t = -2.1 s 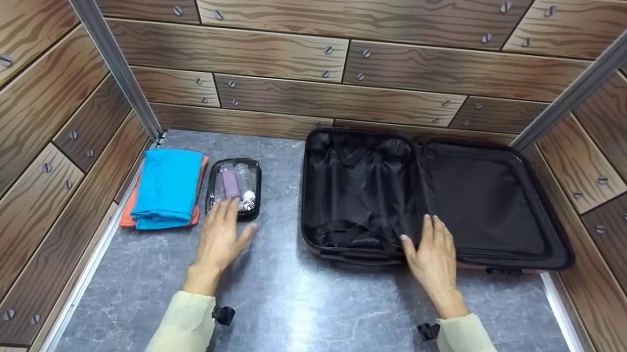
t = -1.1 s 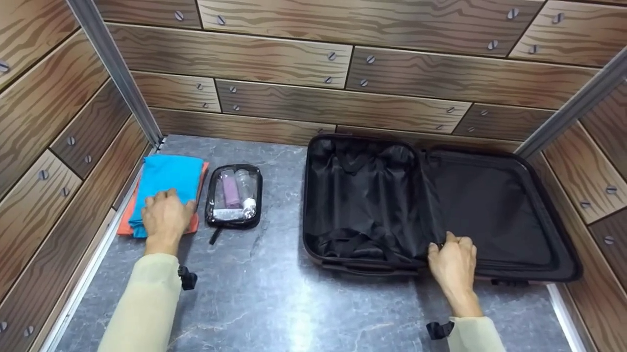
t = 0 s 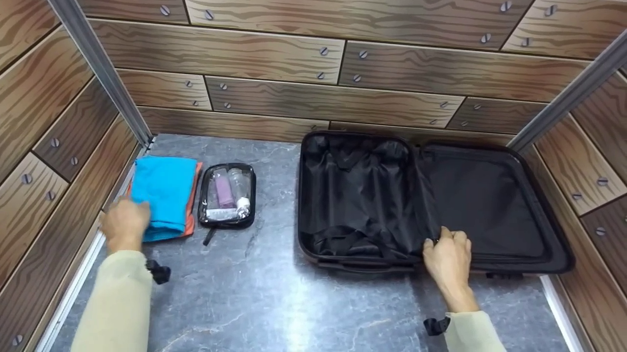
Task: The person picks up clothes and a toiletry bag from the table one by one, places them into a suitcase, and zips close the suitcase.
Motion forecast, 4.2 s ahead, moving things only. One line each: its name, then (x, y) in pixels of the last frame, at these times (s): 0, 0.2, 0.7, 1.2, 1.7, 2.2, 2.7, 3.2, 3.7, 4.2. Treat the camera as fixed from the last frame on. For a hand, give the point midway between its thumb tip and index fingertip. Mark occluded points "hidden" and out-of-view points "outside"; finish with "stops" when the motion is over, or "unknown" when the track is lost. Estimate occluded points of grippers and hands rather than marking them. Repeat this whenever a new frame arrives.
folded blue garment: (163, 198) (162, 197) (162, 195) (164, 187) (166, 179) (179, 163) (229, 151) (265, 158) (310, 166) (338, 172)

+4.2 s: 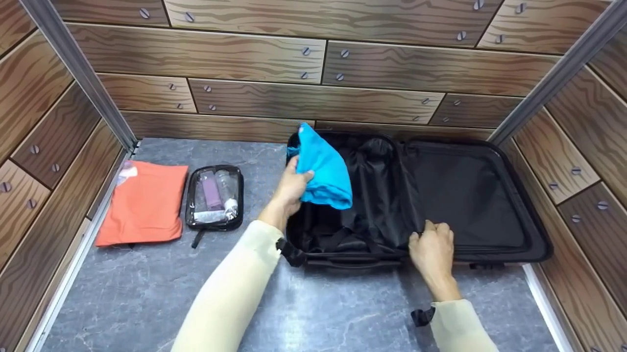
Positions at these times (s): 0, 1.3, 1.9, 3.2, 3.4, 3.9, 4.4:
folded blue garment: (323, 170) (321, 190) stops
left hand: (320, 167) (323, 194) (324, 199) (325, 187) (318, 181) (250, 180) (176, 196)

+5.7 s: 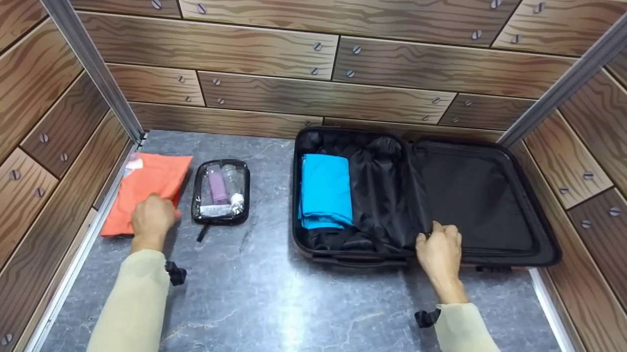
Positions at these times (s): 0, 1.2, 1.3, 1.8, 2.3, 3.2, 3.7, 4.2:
left hand: (181, 210) (163, 207) (164, 212) (148, 204) (152, 206) (142, 211) (186, 200) (172, 199)

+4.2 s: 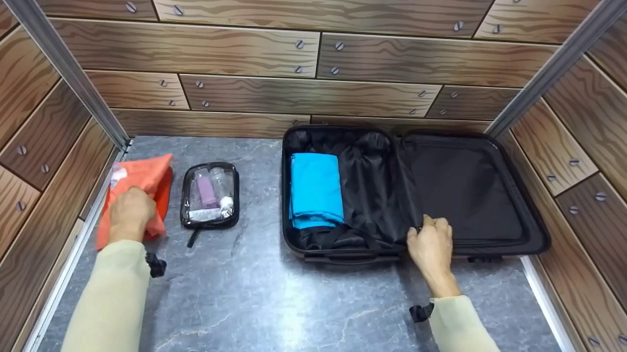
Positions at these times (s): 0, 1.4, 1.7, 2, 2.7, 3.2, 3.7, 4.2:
folded salmon-pink garment: (134, 194) (242, 147) (274, 152) (290, 173) (307, 179) (316, 185) stops
left hand: (159, 206) (250, 164) (288, 167) (324, 176) (341, 187) (353, 192) (348, 204) (348, 206)

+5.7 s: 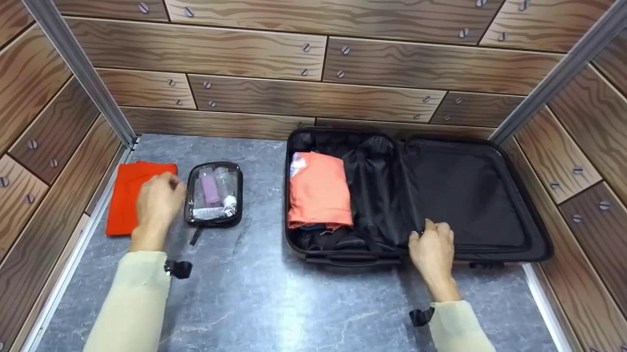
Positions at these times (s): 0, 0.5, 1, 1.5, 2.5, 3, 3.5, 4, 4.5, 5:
folded red-orange garment: (135, 198) (135, 198) (135, 198) (141, 196) (142, 189) (163, 174) (190, 157) (253, 135) (306, 167) (314, 179)
left hand: (195, 189) (182, 212) (179, 217) (174, 219) (162, 209) (159, 184) (186, 160) (255, 145) (329, 174) (348, 201)

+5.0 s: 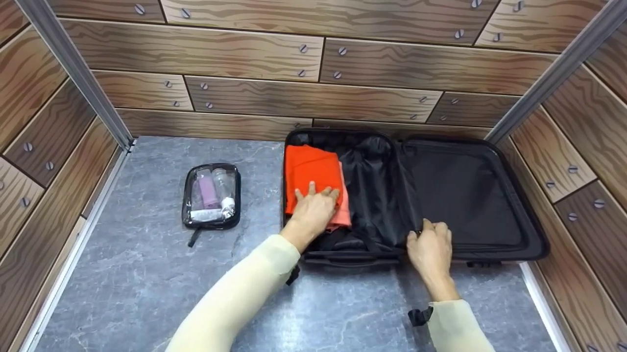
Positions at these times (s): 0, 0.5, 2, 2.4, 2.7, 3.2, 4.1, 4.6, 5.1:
left hand: (346, 202) (351, 215) (346, 206) (328, 203) (319, 202) (301, 203) (260, 201) (221, 199) (211, 202)

